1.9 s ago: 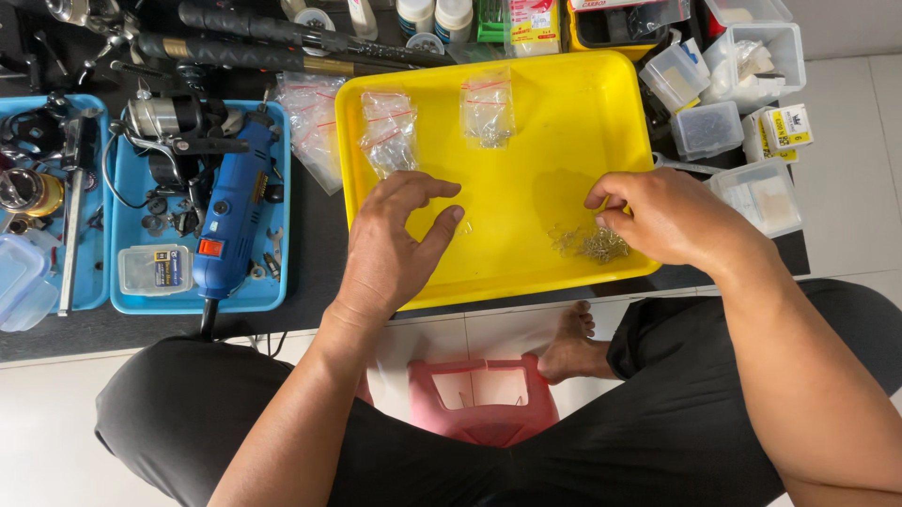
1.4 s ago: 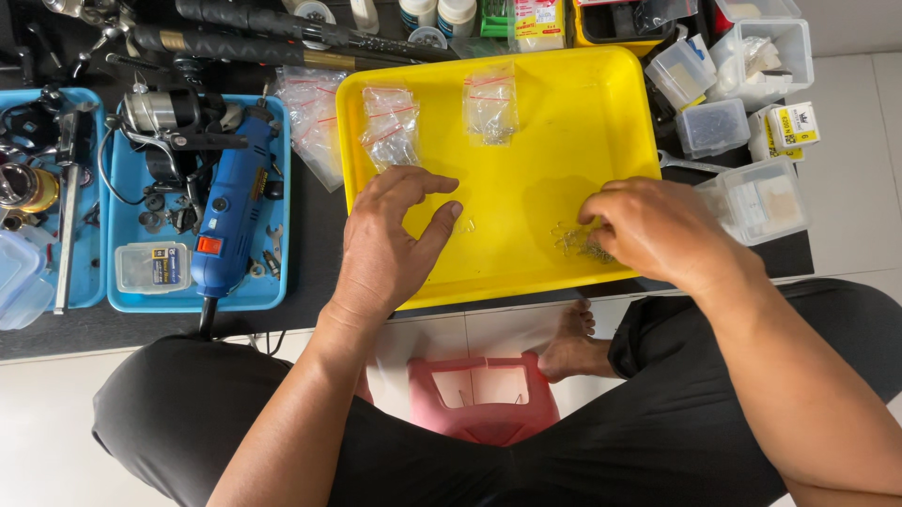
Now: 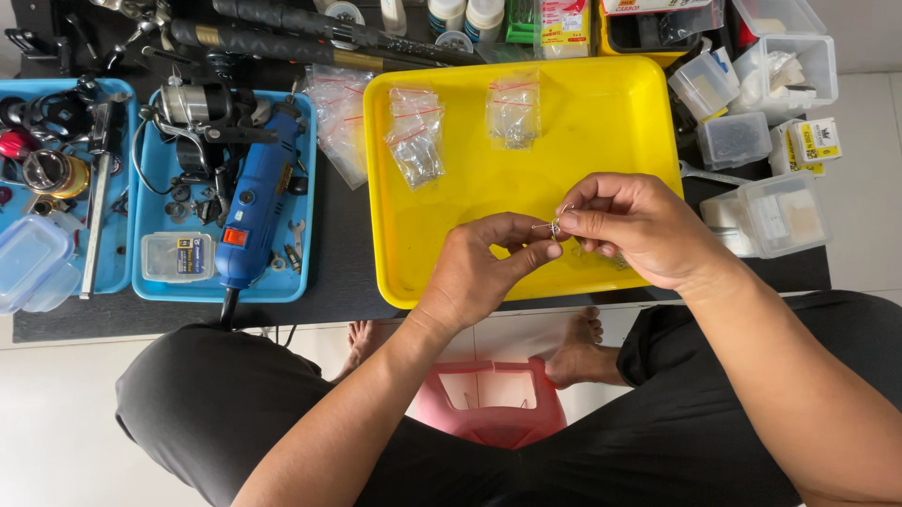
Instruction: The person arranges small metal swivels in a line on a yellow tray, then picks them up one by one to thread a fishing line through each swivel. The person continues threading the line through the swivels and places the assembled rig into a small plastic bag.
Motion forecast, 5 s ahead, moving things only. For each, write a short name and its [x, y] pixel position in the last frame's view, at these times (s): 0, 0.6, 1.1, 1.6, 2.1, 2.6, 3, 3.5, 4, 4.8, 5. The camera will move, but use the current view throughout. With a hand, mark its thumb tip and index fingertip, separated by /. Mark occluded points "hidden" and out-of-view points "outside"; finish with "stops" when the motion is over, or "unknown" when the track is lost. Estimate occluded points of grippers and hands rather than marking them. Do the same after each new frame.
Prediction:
small silver fishing hook: [560, 225] [551, 215] [544, 181] [503, 179] [484, 181] [467, 184] stops
small silver fishing hook: hidden hidden [490, 198] [461, 173] [433, 153] [443, 160] [442, 160] [444, 163] [443, 160] [459, 177] [479, 187]
left hand: [555, 249]/[551, 230] [535, 229]/[536, 221] [486, 203]/[491, 194] [455, 180]/[461, 170] [429, 160]/[432, 148] [438, 167]/[443, 157] [440, 169]/[443, 158] [442, 170]/[444, 159] [441, 169]/[443, 157] [457, 181]/[461, 172] [479, 197]/[479, 186]
right hand: [564, 224]/[561, 218] [561, 222]/[550, 220] [554, 186]/[548, 184] [514, 187]/[507, 185] [524, 187]/[513, 175] [477, 190]/[469, 175] [562, 169]/[555, 165] [557, 184]/[556, 185] [525, 208]/[518, 210] [509, 213]/[501, 209] [505, 187]/[497, 179]

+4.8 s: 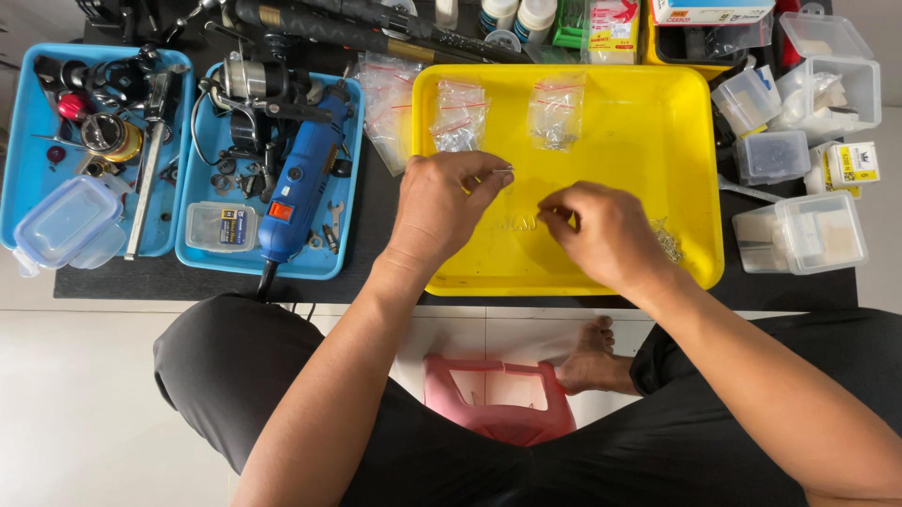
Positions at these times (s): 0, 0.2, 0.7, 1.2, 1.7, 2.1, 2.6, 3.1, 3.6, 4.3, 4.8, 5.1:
small silver fishing hook: [506, 170] [525, 182] [540, 189] [533, 180] [513, 183] stops
small silver fishing hook: hidden hidden hidden hidden hidden [543, 169] [547, 191] hidden hidden [526, 183] stops
small silver fishing hook: hidden hidden hidden hidden hidden hidden hidden hidden [533, 167] [543, 183] [512, 181] [518, 179]
left hand: [503, 175]/[508, 166] [523, 192]/[523, 182] [528, 196]/[531, 184] [483, 151]/[484, 143] [499, 159]/[500, 148] [543, 184]/[540, 171] [544, 195]/[540, 178] [499, 160]/[494, 145] [530, 195]/[524, 164] [487, 165]/[486, 141] [481, 161]/[481, 140] [483, 159]/[483, 144]
right hand: [548, 211]/[540, 206] [553, 184]/[545, 175] [551, 194]/[546, 197] [544, 182]/[545, 195] [547, 173]/[543, 173] [561, 174]/[552, 172] [561, 193]/[555, 189] [532, 186]/[528, 191] [548, 173]/[543, 166] [564, 187]/[570, 183] [543, 182]/[537, 169] [535, 178]/[528, 169]

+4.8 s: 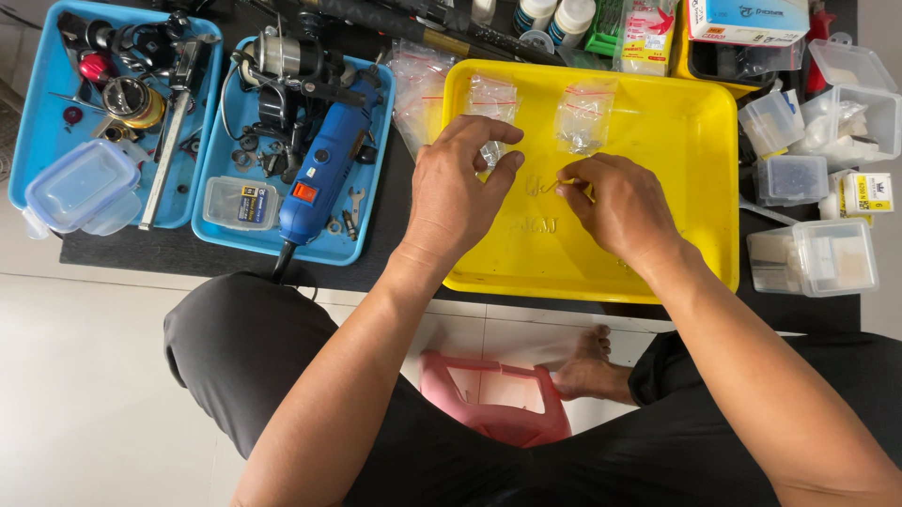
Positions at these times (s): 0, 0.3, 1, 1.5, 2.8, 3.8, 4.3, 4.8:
small silver fishing hook: [568, 180] [574, 179] [586, 177] stops
small silver fishing hook: hidden hidden hidden hidden [629, 244] [581, 223] [575, 229] [566, 239]
right hand: [569, 186]/[564, 174] [561, 183]/[555, 172] [581, 174]/[577, 173] [627, 186]/[621, 185] [640, 245]/[634, 243] [590, 222]/[585, 226] [589, 234]/[590, 233] [572, 236]/[572, 231]

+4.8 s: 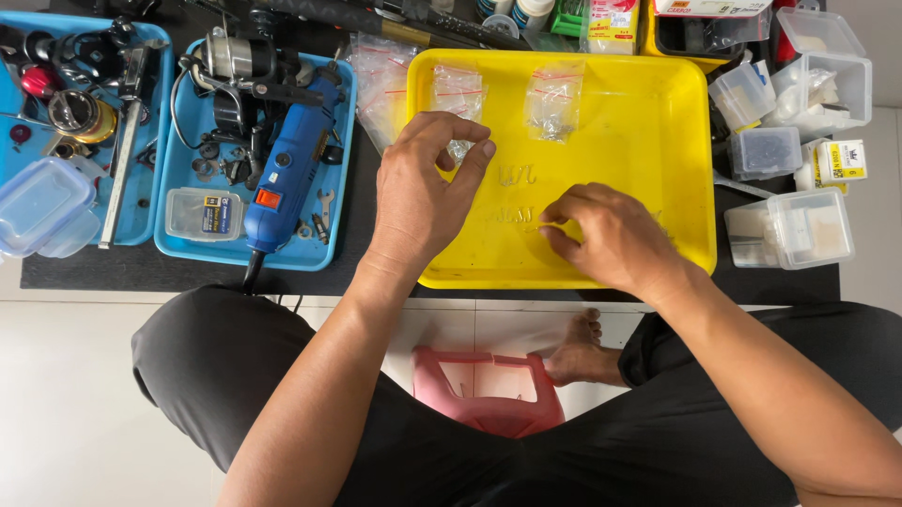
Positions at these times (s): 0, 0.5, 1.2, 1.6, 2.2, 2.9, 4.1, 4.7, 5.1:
small silver fishing hook: hidden hidden hidden hidden hidden hidden [586, 189] [550, 174] [550, 173]
right hand: [547, 223]/[547, 219] [548, 215]/[553, 219] [557, 209]/[551, 213] [552, 201]/[550, 211] [534, 215]/[538, 219] [550, 211]/[550, 213] [586, 183]/[582, 178] [566, 165]/[560, 156] [622, 251]/[621, 235]

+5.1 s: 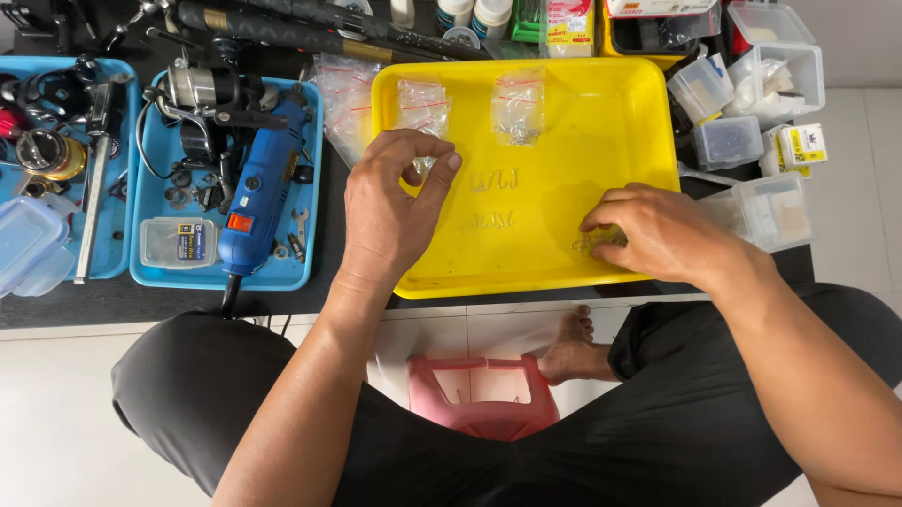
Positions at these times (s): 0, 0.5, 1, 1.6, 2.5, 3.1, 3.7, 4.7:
small silver fishing hook: hidden [591, 243] [573, 228] [551, 230] [527, 175] stops
left hand: [452, 154]/[449, 149] [457, 158]/[453, 153] [530, 226]/[528, 210] [549, 239]/[550, 240] [490, 196]/[490, 199] [496, 194]/[495, 184] [458, 158]/[456, 156] [483, 177]/[479, 176]
right hand: [595, 248]/[594, 232] [597, 242]/[596, 240] [583, 220]/[574, 221] [556, 226]/[553, 222] [537, 176]/[529, 172] [547, 177]/[537, 173] [547, 162]/[541, 158] [588, 242]/[582, 243]

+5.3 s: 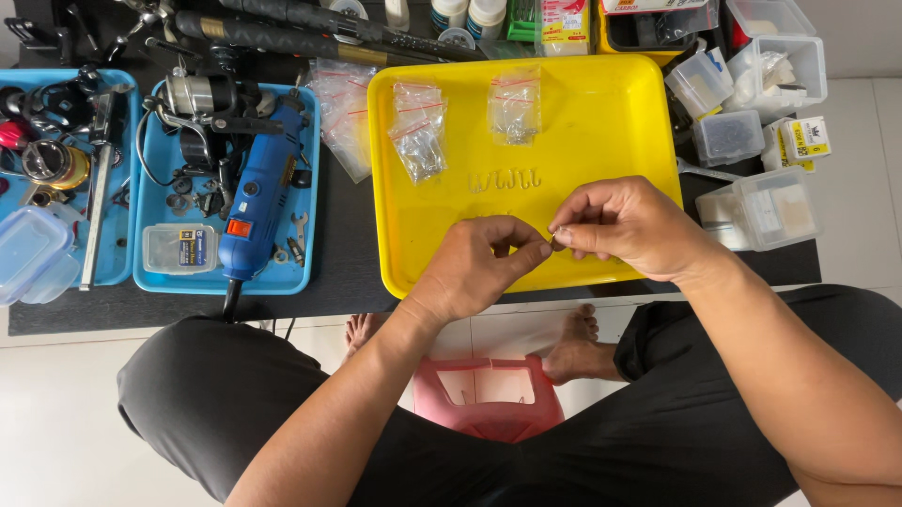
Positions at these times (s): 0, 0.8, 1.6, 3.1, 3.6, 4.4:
small silver fishing hook: [552, 239] [534, 176] stops
small silver fishing hook: hidden hidden hidden [503, 180] [566, 163] [565, 169]
left hand: [543, 247]/[543, 245] [463, 181]/[464, 185] [467, 180]/[467, 187] [495, 193]/[493, 190] [488, 212]/[499, 192] [511, 226]/[522, 195]
right hand: [562, 243]/[554, 230] [568, 166]/[555, 168] [556, 178]/[551, 160] [511, 179]/[510, 178] [573, 155]/[576, 153] [574, 162]/[567, 159]

